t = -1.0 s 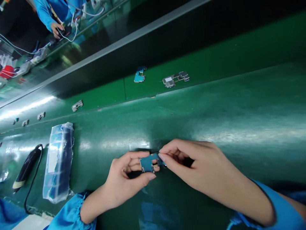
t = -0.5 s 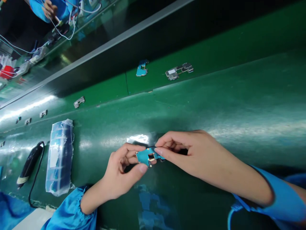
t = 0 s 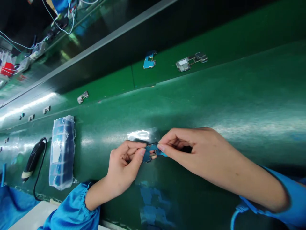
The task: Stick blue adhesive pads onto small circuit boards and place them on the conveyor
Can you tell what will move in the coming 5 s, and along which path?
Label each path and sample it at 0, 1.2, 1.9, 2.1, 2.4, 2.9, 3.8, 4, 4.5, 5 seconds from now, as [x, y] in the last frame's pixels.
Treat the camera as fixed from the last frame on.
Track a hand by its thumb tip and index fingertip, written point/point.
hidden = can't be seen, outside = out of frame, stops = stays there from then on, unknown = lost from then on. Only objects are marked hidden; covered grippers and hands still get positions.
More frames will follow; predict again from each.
small circuit board with blue pad: [153, 152] [141, 162] [136, 170] [134, 177] [135, 175] [151, 55] stops
small circuit board: [191, 61] [191, 61] [191, 61] [191, 61] [191, 61] [191, 61] [130, 148] [127, 139] [151, 149] [151, 159]
clear plastic backing sheet: [150, 182] [150, 182] [150, 182] [150, 182] [150, 182] [150, 182] [150, 182] [150, 182] [164, 161] [159, 160]
left hand: [147, 148]/[146, 148] [150, 153]/[145, 150] [149, 148]/[147, 154] [145, 147]/[145, 157] [149, 151]/[144, 154] [137, 152]/[144, 147] [139, 155]/[132, 128] [130, 139]/[129, 128] [161, 175]/[161, 143] [153, 183]/[158, 146]
right hand: [163, 144]/[162, 154] [151, 157]/[149, 153] [146, 163]/[142, 153] [145, 164]/[146, 158] [142, 166]/[141, 157] [137, 60]/[141, 55] [124, 134]/[126, 120] [149, 149]/[147, 132] [173, 174]/[159, 163] [177, 186]/[168, 183]

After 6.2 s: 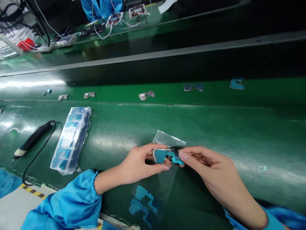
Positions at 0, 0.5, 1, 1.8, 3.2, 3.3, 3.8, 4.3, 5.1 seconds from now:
left hand: [171, 171]/[167, 149] [172, 172]/[169, 149] [172, 172]/[170, 150] [174, 173]/[169, 150] [173, 171]/[170, 150] [173, 172]/[171, 151] [171, 170]/[169, 150] [168, 164]/[167, 150] [162, 154]/[164, 152]

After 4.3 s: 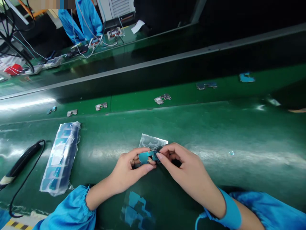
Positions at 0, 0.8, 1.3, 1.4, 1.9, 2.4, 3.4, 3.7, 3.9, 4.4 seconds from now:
small circuit board: [149, 157] [148, 158] [148, 160] [147, 158] [146, 161] [154, 99] stops
small circuit board: [163, 99] [163, 99] [163, 99] [163, 99] [163, 99] [156, 119] [144, 156] [154, 151] [159, 154] [159, 166]
blue adhesive pad: [149, 157] [148, 158] [148, 160] [147, 158] [146, 161] [154, 99] stops
clear plastic backing sheet: [145, 182] [145, 182] [145, 182] [145, 182] [145, 182] [145, 182] [145, 182] [150, 181] [156, 181] [159, 191]
left hand: [152, 166]/[152, 152] [146, 156]/[150, 154] [149, 155]/[149, 156] [147, 152]/[147, 153] [143, 151]/[145, 157] [141, 163]/[149, 147] [140, 152]/[138, 143] [160, 183]/[153, 150] [162, 195]/[160, 152] [160, 213]/[164, 162]
right hand: [160, 152]/[160, 157] [159, 154]/[160, 158] [150, 155]/[148, 158] [150, 155]/[148, 151] [151, 155]/[152, 158] [153, 93]/[155, 90] [157, 161]/[153, 153] [166, 199]/[157, 178] [169, 188]/[162, 173] [201, 213]/[183, 215]

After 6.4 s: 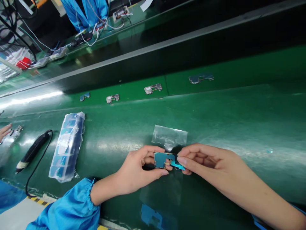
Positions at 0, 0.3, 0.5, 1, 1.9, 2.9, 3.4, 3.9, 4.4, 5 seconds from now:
left hand: [171, 177]/[165, 153] [172, 176]/[165, 153] [172, 175]/[164, 152] [171, 177]/[164, 153] [172, 179]/[166, 154] [160, 161]/[168, 163] [163, 163]/[170, 164] [164, 161]/[160, 156] [165, 161]/[157, 155] [166, 165]/[160, 162]
right hand: [177, 157]/[176, 161] [178, 158]/[178, 163] [176, 157]/[177, 162] [176, 156]/[175, 162] [178, 156]/[175, 161] [177, 158]/[177, 164] [179, 157]/[177, 163] [179, 155]/[173, 149] [170, 159]/[167, 168] [169, 168]/[171, 171]

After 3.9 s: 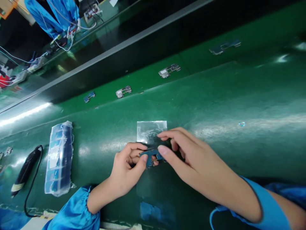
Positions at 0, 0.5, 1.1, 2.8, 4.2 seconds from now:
small circuit board: [152, 157] [147, 164] [148, 164] [193, 59] [193, 59]
small circuit board: [169, 70] [169, 70] [169, 70] [198, 53] [170, 164]
blue adhesive pad: [152, 157] [147, 164] [149, 162] [193, 59] [193, 59]
clear plastic backing sheet: [153, 174] [153, 174] [153, 174] [153, 174] [158, 157]
left hand: [149, 156]/[146, 151] [148, 156]/[144, 150] [151, 159]/[148, 157] unknown
right hand: [161, 146]/[157, 141] [152, 153]/[152, 162] [153, 161]/[157, 164] [195, 48]/[196, 44] [188, 198]/[174, 186]

